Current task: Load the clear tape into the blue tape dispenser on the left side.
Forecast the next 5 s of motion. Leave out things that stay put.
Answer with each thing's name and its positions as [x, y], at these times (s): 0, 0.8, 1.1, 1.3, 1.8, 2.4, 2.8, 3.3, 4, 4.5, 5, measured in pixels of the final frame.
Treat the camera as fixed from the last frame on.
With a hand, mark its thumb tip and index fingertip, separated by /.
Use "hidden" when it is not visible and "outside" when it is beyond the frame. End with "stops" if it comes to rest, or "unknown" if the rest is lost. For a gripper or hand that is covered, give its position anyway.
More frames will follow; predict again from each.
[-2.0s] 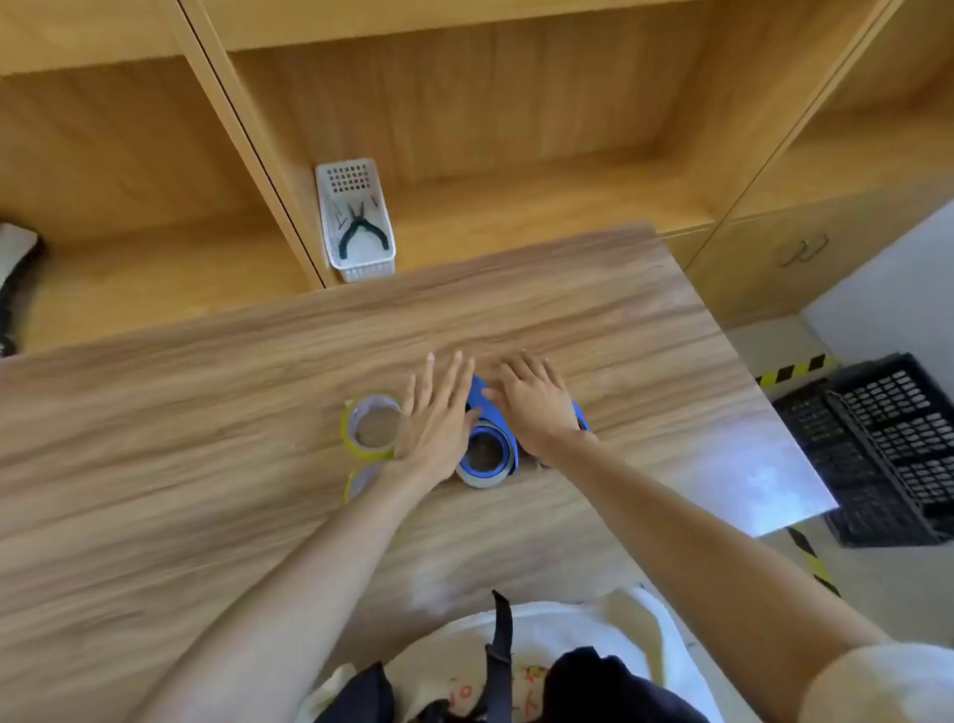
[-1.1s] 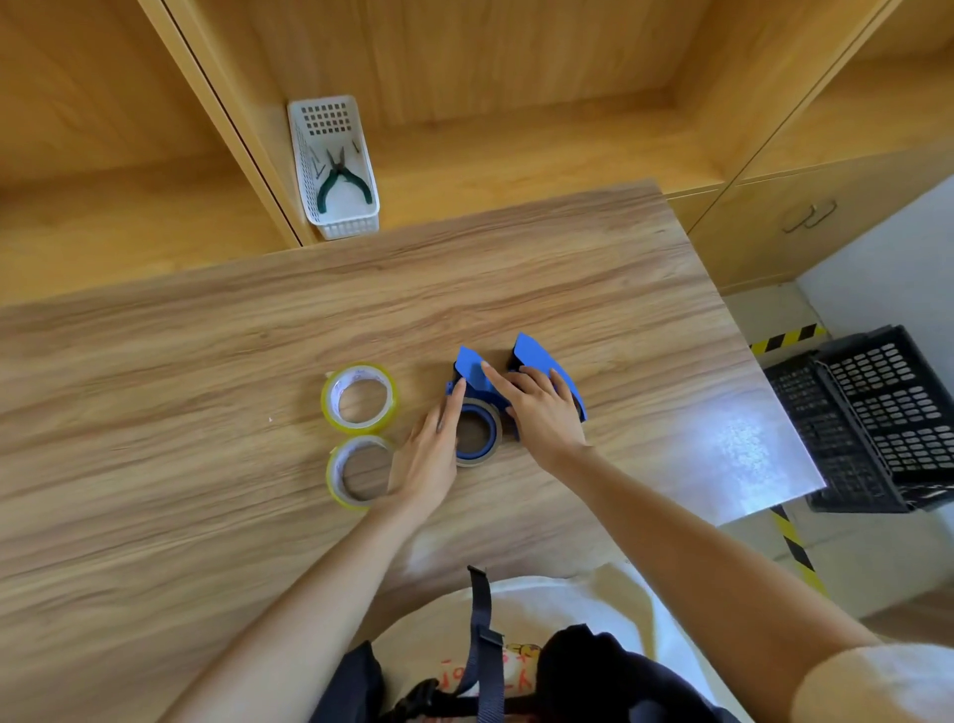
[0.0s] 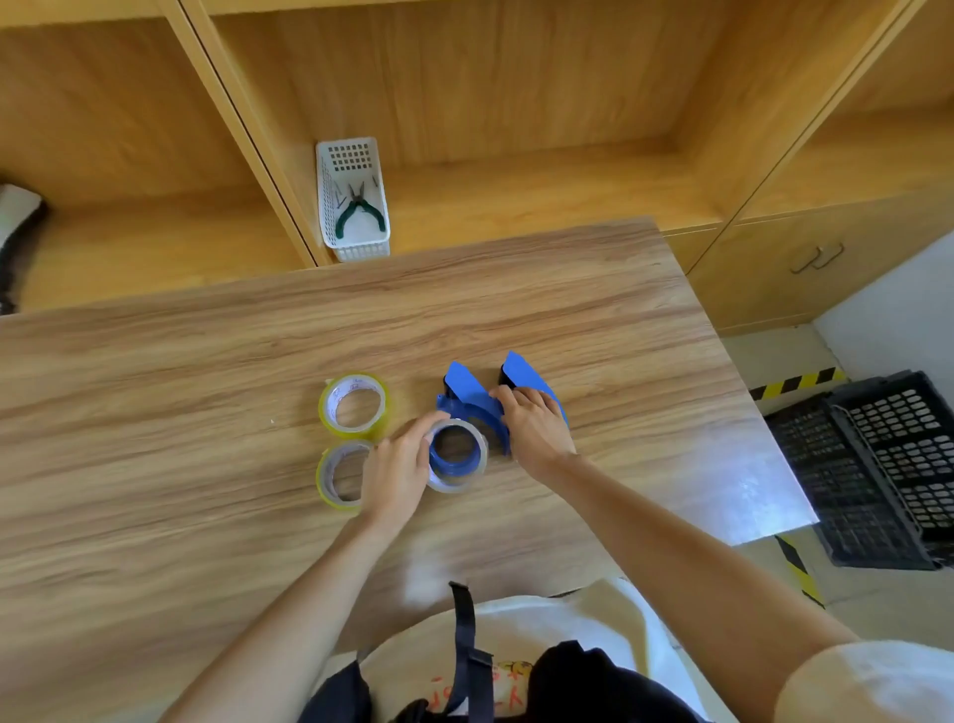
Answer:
blue tape dispenser: [468, 408] [481, 404] [481, 404] [481, 404] [481, 404] [481, 404] [481, 404] [461, 432] [452, 415] [453, 409] [456, 382]
blue tape dispenser: [526, 382] [530, 401] [534, 399] [537, 398] [552, 398] stops
thin clear tape roll: [455, 455] [417, 531] [428, 540] [428, 540] [428, 540] [428, 540] [428, 540] [428, 540] hidden hidden hidden
thin tape roll with red print: hidden [536, 428] [536, 428] [536, 428] [546, 434] [522, 428] [426, 489] [413, 527] [419, 537] stops
yellow tape roll: [355, 407] [355, 407] [355, 407] [355, 407] [355, 407] [355, 407] [355, 407] [355, 407] [355, 407] [359, 398] [427, 406]
left hand: [425, 434]/[444, 411] [414, 499]/[426, 468] [515, 422]/[506, 391] [524, 412]/[511, 399] [525, 407]/[534, 403] [486, 414]/[518, 394] [401, 492]/[424, 459] [399, 511]/[412, 495] [355, 442]/[355, 411] [375, 428]/[369, 415] [440, 445]/[432, 431]
right hand: [515, 419]/[495, 389] [567, 419]/[545, 367] [562, 412]/[540, 360] [566, 412]/[539, 366] [607, 396]/[558, 353] [601, 405]/[570, 381] [516, 417]/[523, 420] [480, 430]/[500, 437] [482, 407]/[487, 391] [473, 395]/[491, 376] [468, 384]/[493, 374]

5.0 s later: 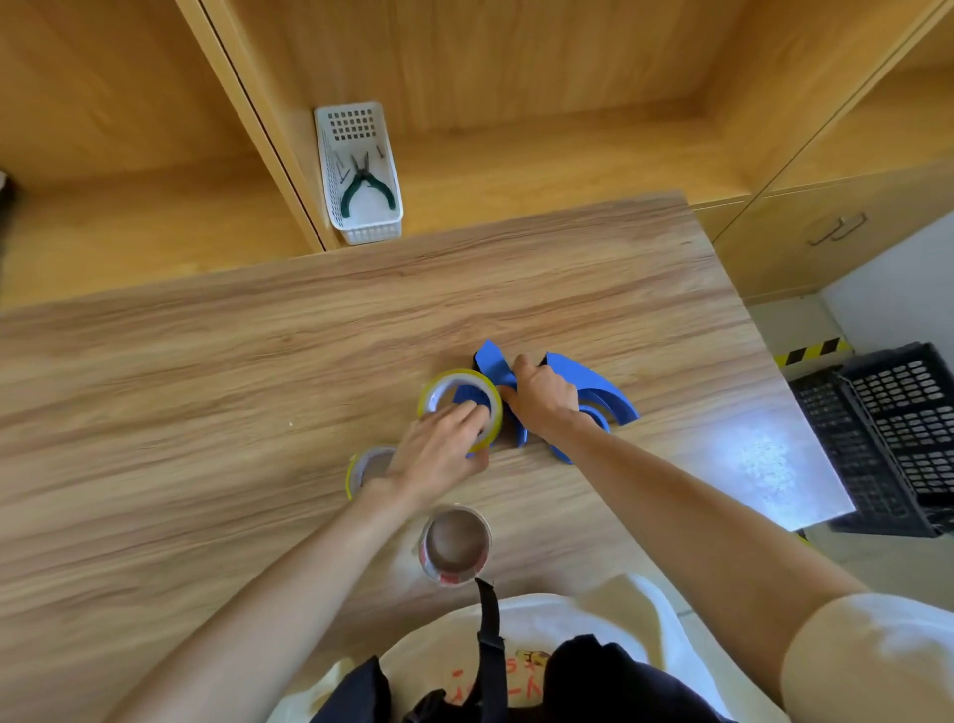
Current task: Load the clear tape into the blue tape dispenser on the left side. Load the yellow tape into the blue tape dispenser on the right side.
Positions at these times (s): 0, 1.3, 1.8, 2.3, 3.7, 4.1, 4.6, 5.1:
blue tape dispenser: [493, 385] [496, 396] [496, 396] [496, 396] [500, 393] [494, 391] [486, 388] [475, 390]
blue tape dispenser: [587, 400] [570, 418] [581, 413] [601, 397] [581, 397] [565, 391] [560, 375] [568, 394]
yellow tape roll: [461, 410] [472, 428] stops
yellow tape roll: [374, 474] [383, 477] [479, 393] [608, 426] [594, 437] [577, 430] [571, 430] [565, 429]
left hand: [478, 452]/[471, 439] [376, 444]/[391, 430] [453, 358]/[472, 342] [576, 390]/[582, 387] [541, 433]/[474, 364] [523, 425]/[472, 360] [496, 425]/[454, 362] [411, 445]/[390, 402]
right hand: [500, 382]/[524, 370] [575, 388]/[533, 365] [619, 390]/[582, 384] [650, 389]/[631, 395] [569, 478]/[579, 374] [556, 456]/[569, 367] [511, 414]/[522, 365] [486, 407]/[503, 353]

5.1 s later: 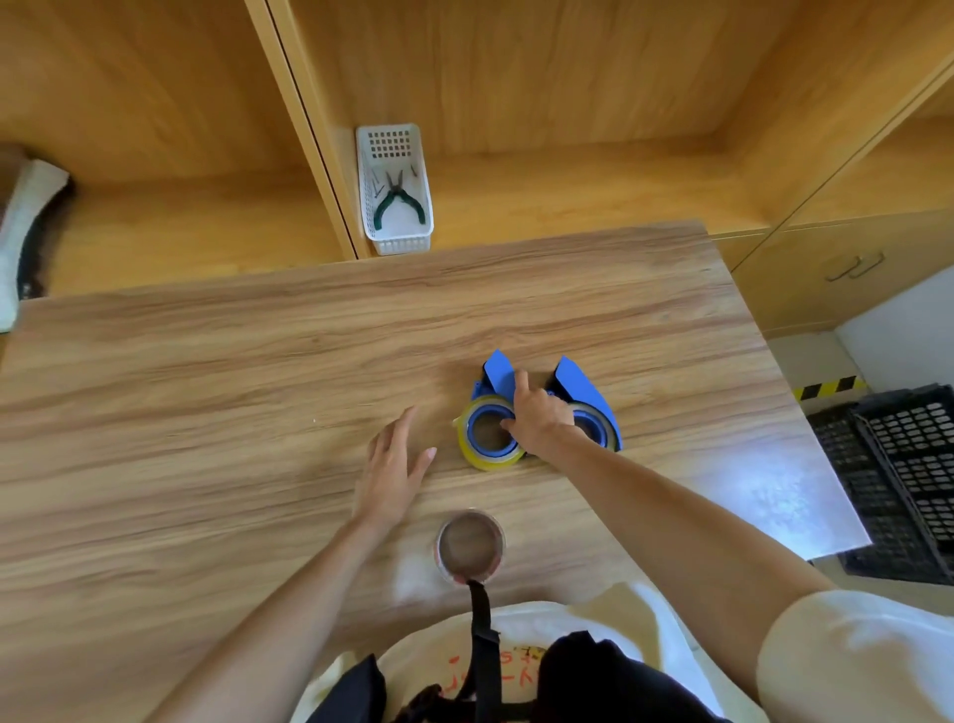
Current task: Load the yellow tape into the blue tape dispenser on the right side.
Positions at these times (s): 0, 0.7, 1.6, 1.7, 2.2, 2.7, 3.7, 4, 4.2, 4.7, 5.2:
blue tape dispenser: [495, 400] [472, 395] [457, 400] [460, 400] [468, 414] [476, 420] [476, 412] [479, 408] [477, 403] [478, 399] [482, 407]
yellow tape roll: [490, 432] [455, 432] [463, 440] [466, 440] [466, 450] [472, 457] [470, 457] [475, 449] [477, 443] [479, 437] [488, 446]
left hand: [431, 448]/[413, 405] [469, 461]/[475, 443] [481, 419]/[470, 446] [482, 424]/[477, 448] [472, 413]/[481, 443] [483, 419]/[487, 426] [476, 411]/[491, 441] [486, 419]/[498, 442] [485, 403]/[483, 444] [490, 399]/[498, 425] [502, 440]/[503, 445]
right hand: [505, 417]/[523, 366] [467, 421]/[489, 396] [472, 393]/[476, 396] [475, 393]/[480, 398] [473, 397]/[479, 403] [487, 406]/[486, 410] [481, 403]/[484, 408] [490, 394]/[490, 402] [491, 383]/[489, 391] [498, 376]/[493, 384] [500, 371]/[501, 380]

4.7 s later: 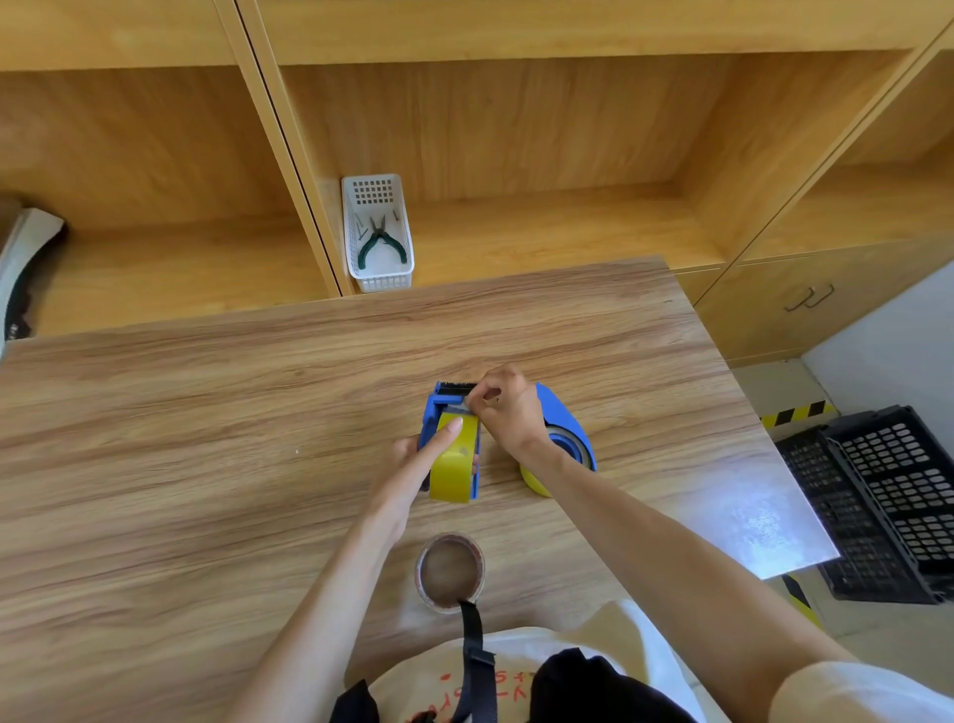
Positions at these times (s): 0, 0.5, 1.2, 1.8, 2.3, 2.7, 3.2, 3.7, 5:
blue tape dispenser: [452, 419] [456, 426] [461, 429] [470, 427] [465, 435] [469, 440] stops
yellow tape roll: [455, 456] [463, 465] [458, 472] [467, 471] [449, 481] [454, 488] [457, 486] [459, 485] [449, 482]
left hand: [463, 419]/[473, 445] [475, 458]/[478, 464] [477, 457]/[482, 464] [481, 505]/[492, 467] [472, 462]/[477, 481] [479, 469]/[483, 487] [484, 476]/[486, 491] [486, 474]/[489, 490] [471, 459]/[479, 484]
right hand: [474, 400]/[470, 408] [476, 395]/[476, 404] [481, 385]/[481, 392] [490, 365]/[486, 372] [479, 374]/[479, 373] [487, 383]/[491, 384] [493, 387]/[505, 388] [487, 383]/[496, 387] [484, 363]/[489, 370]

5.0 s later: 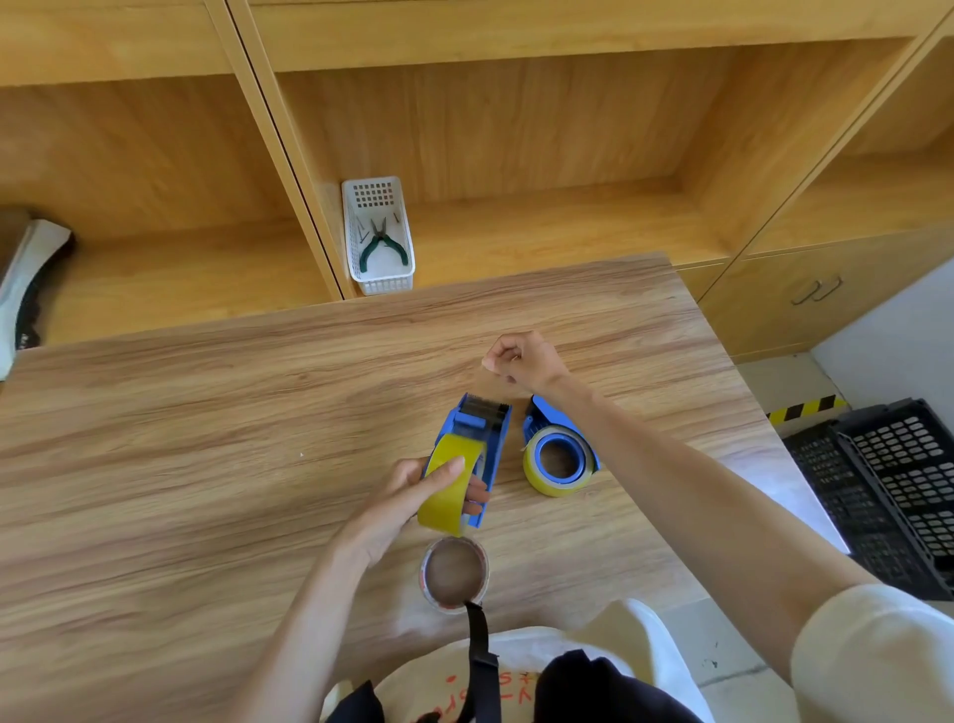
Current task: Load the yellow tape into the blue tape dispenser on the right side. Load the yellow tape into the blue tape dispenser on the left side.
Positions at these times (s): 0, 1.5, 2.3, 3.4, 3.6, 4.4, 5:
blue tape dispenser: [474, 438] [474, 414] [478, 408] [466, 434] [466, 435] [467, 426] [467, 426]
blue tape dispenser: [556, 437] [556, 437] [556, 437] [556, 437] [556, 437] [556, 428] [570, 420]
yellow tape roll: [450, 483] [457, 456] [474, 444] [465, 470] [466, 471] [460, 470] [456, 469]
left hand: [471, 460]/[481, 485] [447, 419]/[468, 452] [443, 414]/[434, 424] [455, 452]/[433, 431] [454, 451]/[436, 426] [484, 452]/[513, 413] [514, 439]/[529, 396]
right hand: [486, 363]/[490, 370] [486, 387]/[474, 396] [463, 403]/[482, 386] [456, 438]/[475, 403] [459, 438]/[476, 401] [550, 423]/[541, 387] [588, 433]/[551, 380]

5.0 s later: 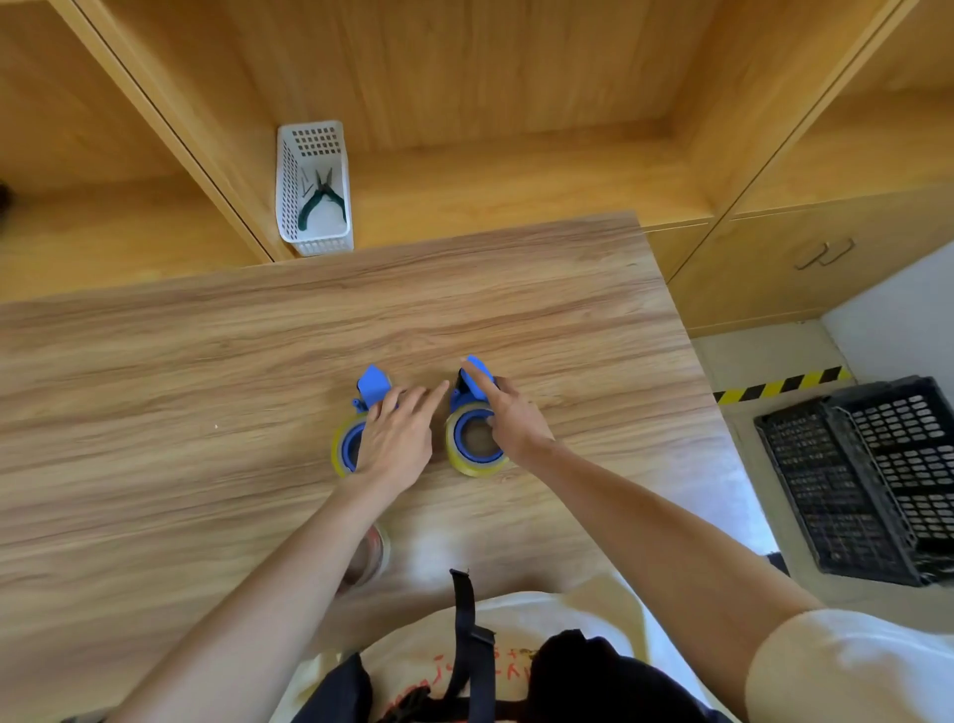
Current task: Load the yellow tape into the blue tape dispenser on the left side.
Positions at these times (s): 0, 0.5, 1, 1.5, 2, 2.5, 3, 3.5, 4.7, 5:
blue tape dispenser: [475, 405] [480, 351] [426, 357] [421, 372] [424, 383] [420, 376] [420, 369] [432, 386] [415, 395] [425, 399]
yellow tape roll: [479, 440] [470, 396] [426, 407] [421, 429] [422, 445] [419, 438] [426, 423] [426, 438] [428, 446] [440, 452]
left hand: [419, 422]/[440, 377] [446, 360]/[459, 381] [438, 365]/[434, 369] [442, 391]/[426, 406] [446, 401]/[432, 411] [451, 398]/[431, 409] [450, 404]/[431, 387] [433, 375]/[425, 382] [451, 439]/[425, 388] [451, 446]/[436, 408]
right hand: [504, 417]/[466, 359] [500, 378]/[496, 309] [442, 357]/[435, 340] [433, 369]/[428, 368] [445, 373]/[424, 351] [432, 369]/[429, 363] [444, 359]/[438, 365] [463, 339]/[453, 344] [481, 341]/[479, 348] [492, 340]/[482, 348]

